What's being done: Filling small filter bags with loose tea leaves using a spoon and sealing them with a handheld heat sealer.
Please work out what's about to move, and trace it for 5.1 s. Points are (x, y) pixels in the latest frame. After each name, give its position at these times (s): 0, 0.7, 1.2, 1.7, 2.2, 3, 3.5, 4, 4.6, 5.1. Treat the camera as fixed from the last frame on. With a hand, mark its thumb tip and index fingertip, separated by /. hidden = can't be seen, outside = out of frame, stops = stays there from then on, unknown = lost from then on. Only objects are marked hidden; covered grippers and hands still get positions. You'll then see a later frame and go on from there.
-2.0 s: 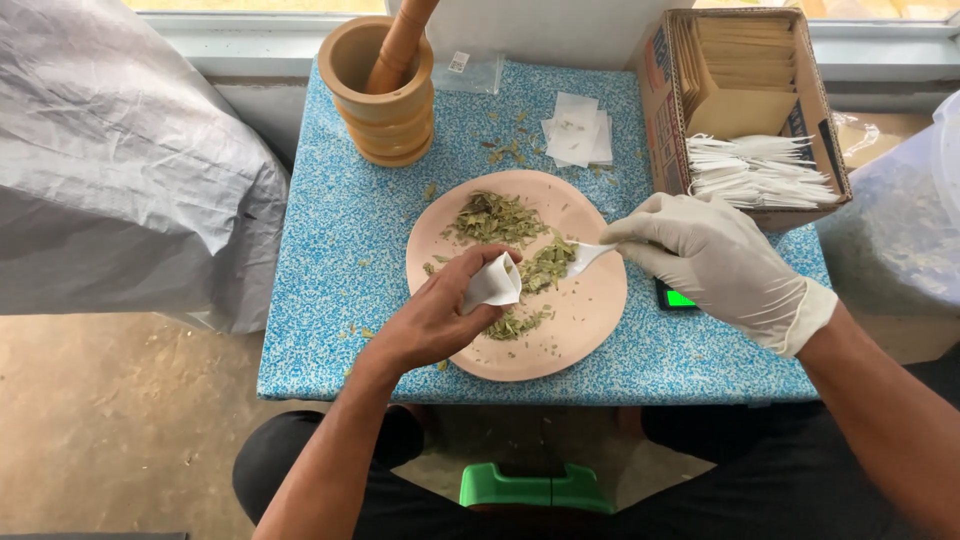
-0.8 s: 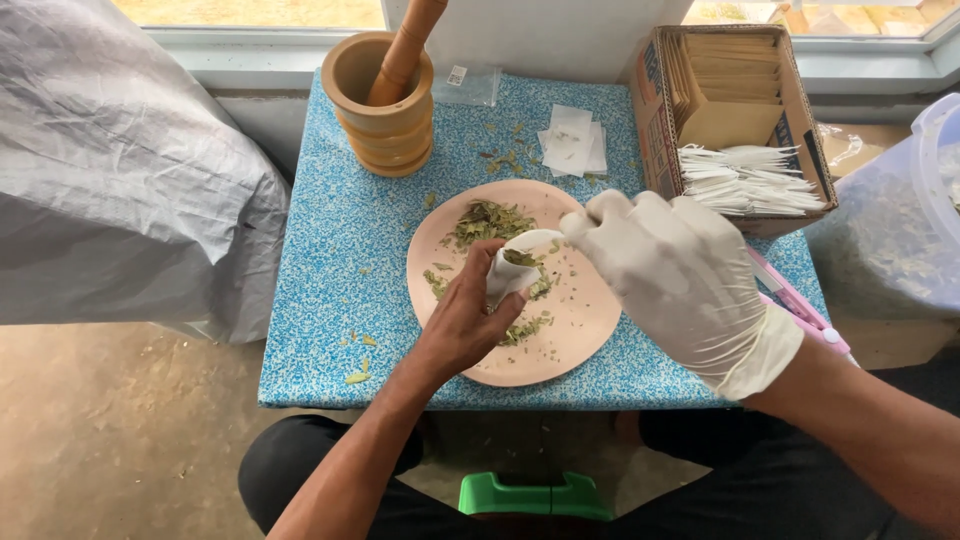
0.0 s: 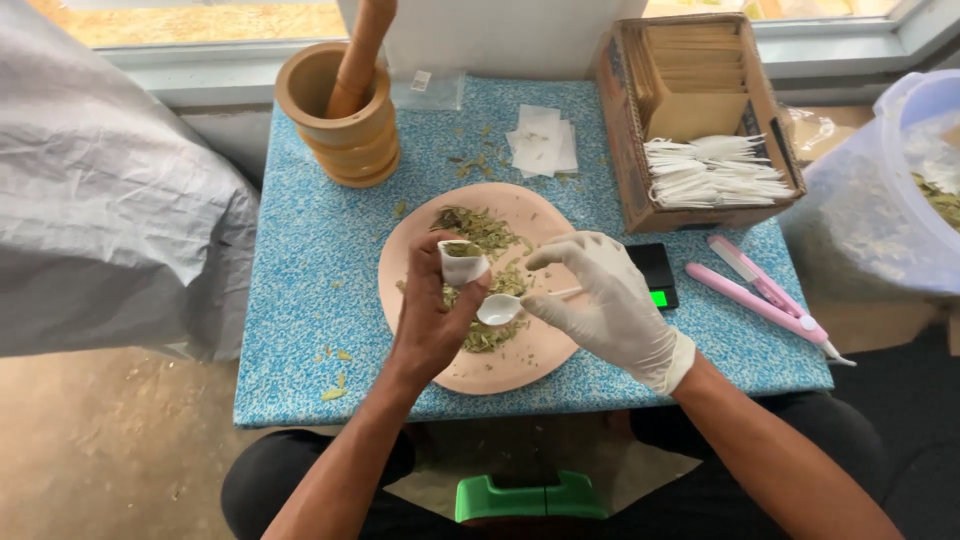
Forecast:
white plastic spoon: (525, 301) (526, 298) (526, 298) (526, 298) (526, 298) (525, 301) (523, 246) (506, 267) (512, 269) (463, 276)
white drawstring filter bag: (463, 264) (519, 254) (518, 259) (520, 268) (511, 260) (404, 276) (397, 293) (414, 301) (443, 304) (444, 299)
left hand: (486, 279)/(461, 240) (503, 269)/(509, 221) (498, 267)/(515, 254) (505, 277)/(522, 262) (531, 304)/(497, 210) (404, 299)/(410, 235) (387, 314)/(405, 263) (406, 322)/(423, 269) (438, 328)/(457, 272) (445, 327)/(457, 275)
right hand: (522, 303)/(530, 264) (551, 247)/(544, 238) (542, 259)/(539, 249) (540, 264)/(535, 257) (524, 267)/(526, 258) (544, 298)/(548, 290) (550, 218)/(551, 233) (528, 260)/(528, 256) (546, 254)/(544, 251) (520, 233)/(525, 262)

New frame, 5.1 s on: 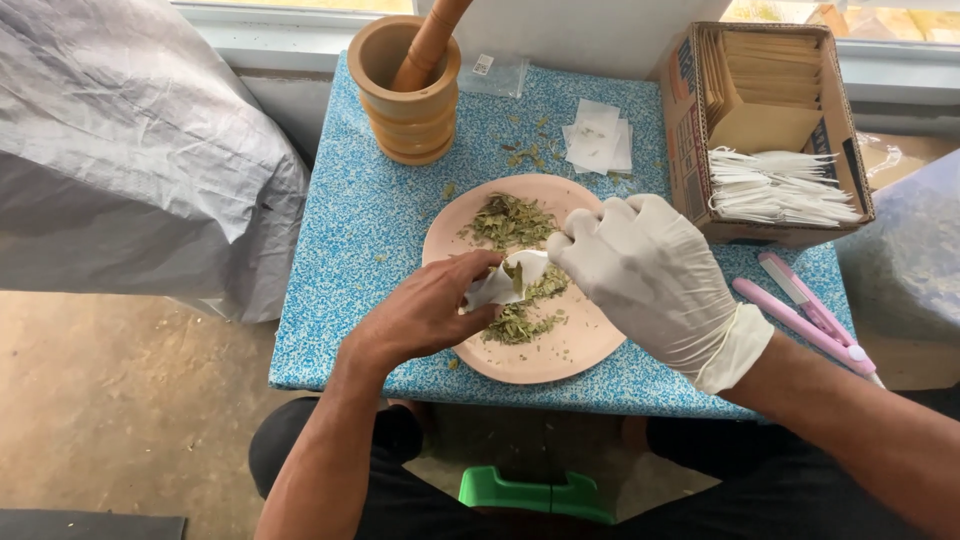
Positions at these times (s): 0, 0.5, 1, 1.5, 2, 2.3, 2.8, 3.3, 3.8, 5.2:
white plastic spoon: (545, 258) (578, 236) (553, 346) (537, 336) (582, 305) (601, 300) (573, 299) (573, 299) (573, 299) (476, 227)
white drawstring filter bag: (494, 283) (487, 278) (474, 262) (470, 257) (490, 262) (504, 270) (509, 275) (479, 257) (466, 255) (455, 247)
left hand: (492, 312)/(508, 261) (489, 305)/(503, 267) (474, 285)/(487, 234) (471, 284)/(485, 228) (497, 290)/(511, 229) (512, 298)/(524, 238) (510, 300)/(523, 243) (480, 284)/(487, 225) (473, 283)/(481, 227) (457, 275)/(460, 211)
right hand: (587, 224)/(587, 255) (611, 228)/(603, 222) (582, 338)/(571, 338) (561, 335)/(546, 331) (603, 319)/(604, 301) (547, 309)/(575, 262) (534, 273)/(549, 277) (548, 208)/(555, 203) (574, 208)/(574, 201) (496, 213)/(498, 216)

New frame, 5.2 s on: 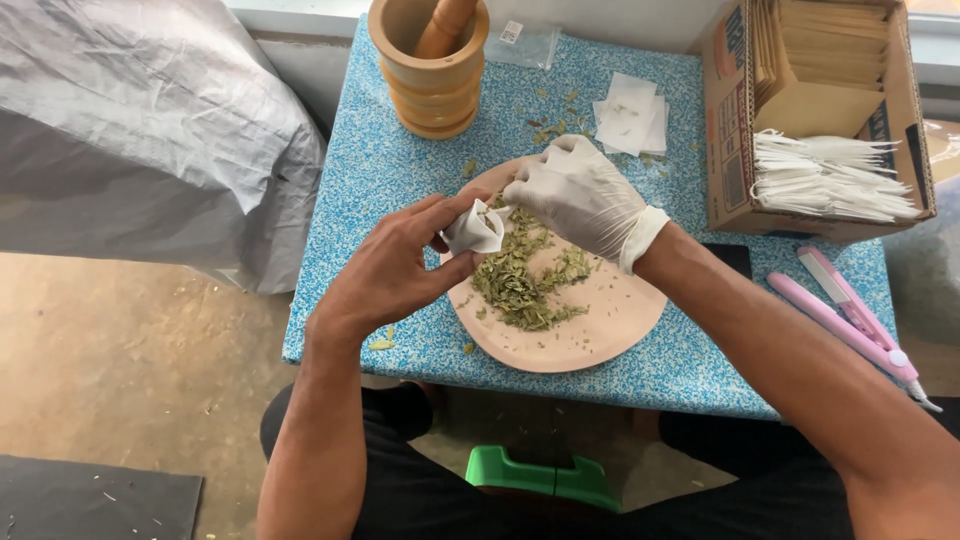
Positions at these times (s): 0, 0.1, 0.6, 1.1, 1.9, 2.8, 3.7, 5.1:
white plastic spoon: (506, 213) (511, 223) (606, 239) (626, 213) (638, 280) (669, 268) (635, 280) (582, 355)
left hand: (477, 259)/(483, 191) (476, 257)/(484, 189) (488, 261)/(496, 195) (486, 266)/(493, 199) (483, 266)/(498, 203) (487, 271)/(498, 206) (488, 273)/(499, 209) (484, 267)/(487, 201)
right hand: (518, 193)/(520, 197) (518, 201)/(520, 205) (595, 223)/(599, 224) (619, 197)/(615, 192) (640, 260)/(631, 253) (668, 248)/(675, 253) (638, 264)/(628, 263) (591, 340)/(578, 336)

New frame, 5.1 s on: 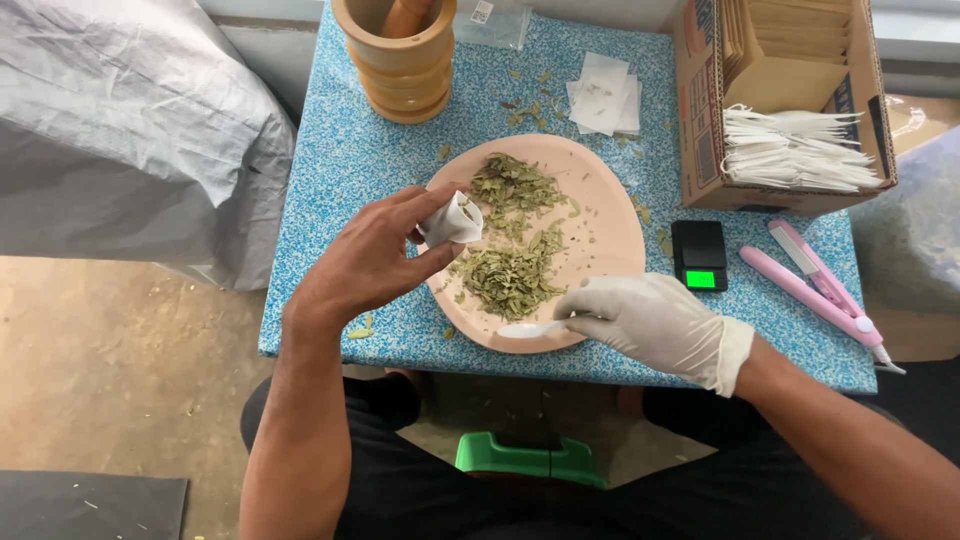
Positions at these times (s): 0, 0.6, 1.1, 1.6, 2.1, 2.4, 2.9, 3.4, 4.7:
white plastic spoon: (547, 326) (561, 271) (581, 250) (586, 244) (557, 241) (525, 230) (568, 212) (628, 206) (553, 275)
white drawstring filter bag: (453, 220) (457, 230) (482, 255) (494, 264) (497, 264) (500, 256) (497, 250) (492, 239) (528, 248)
left hand: (458, 249)/(459, 183) (460, 259)/(467, 192) (482, 282)/(494, 214) (488, 290)/(507, 226) (488, 288)/(517, 223) (486, 281)/(518, 205) (488, 273)/(516, 198) (491, 266)/(506, 176) (522, 275)/(542, 188)
right hand: (569, 320)/(556, 316) (579, 275)/(577, 272) (604, 246)/(587, 241) (612, 239)/(595, 237) (571, 226)/(577, 230) (579, 211)/(575, 240) (607, 191)/(607, 211) (649, 209)/(642, 199) (557, 253)/(547, 228)

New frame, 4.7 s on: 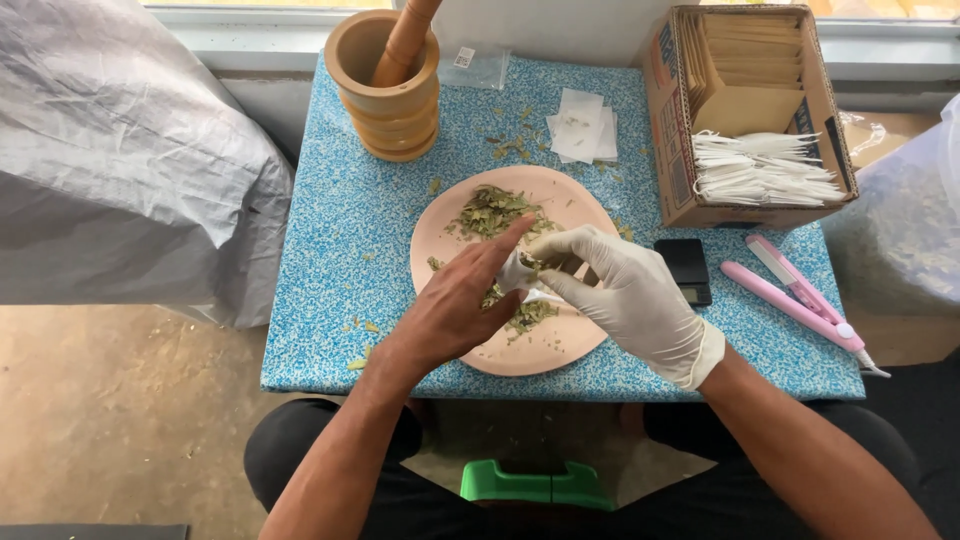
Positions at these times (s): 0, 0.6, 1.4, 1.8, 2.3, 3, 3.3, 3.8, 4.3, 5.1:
white drawstring filter bag: (518, 272) (512, 257) (547, 246) (544, 239) (557, 243) (569, 238) (573, 237) (570, 233) (564, 250) (558, 252)
left hand: (513, 298)/(528, 215) (519, 277)/(510, 197) (532, 250)/(540, 227) (517, 233)/(528, 224) (532, 242)/(539, 225) (544, 256)/(552, 233) (550, 261)/(557, 240) (556, 268)/(567, 247) (548, 258)/(554, 245) (546, 259)/(550, 248)
right hand: (545, 275)/(533, 252) (536, 284)/(552, 254) (574, 244)/(569, 230) (577, 237)/(574, 219) (565, 258)/(564, 244) (577, 259)/(580, 246) (578, 252)/(574, 234) (573, 263)/(576, 251) (576, 262)/(588, 262) (561, 270)/(575, 249)

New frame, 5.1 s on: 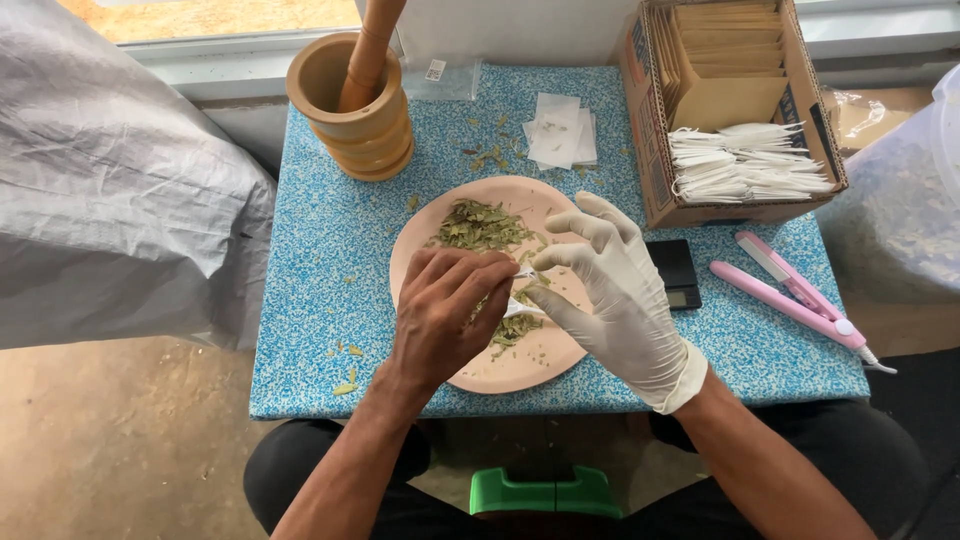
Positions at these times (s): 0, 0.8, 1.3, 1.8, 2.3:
white drawstring filter bag: (523, 272) (489, 261) (464, 255) (510, 261) (518, 252)
left hand: (513, 279)/(515, 269) (476, 266)/(476, 257) (442, 252)/(452, 243) (482, 260)/(492, 248) (485, 256)/(492, 243)
right hand: (527, 291)/(539, 269) (556, 273)/(562, 270) (553, 272)/(546, 268) (538, 275)/(538, 265) (543, 277)/(546, 264)

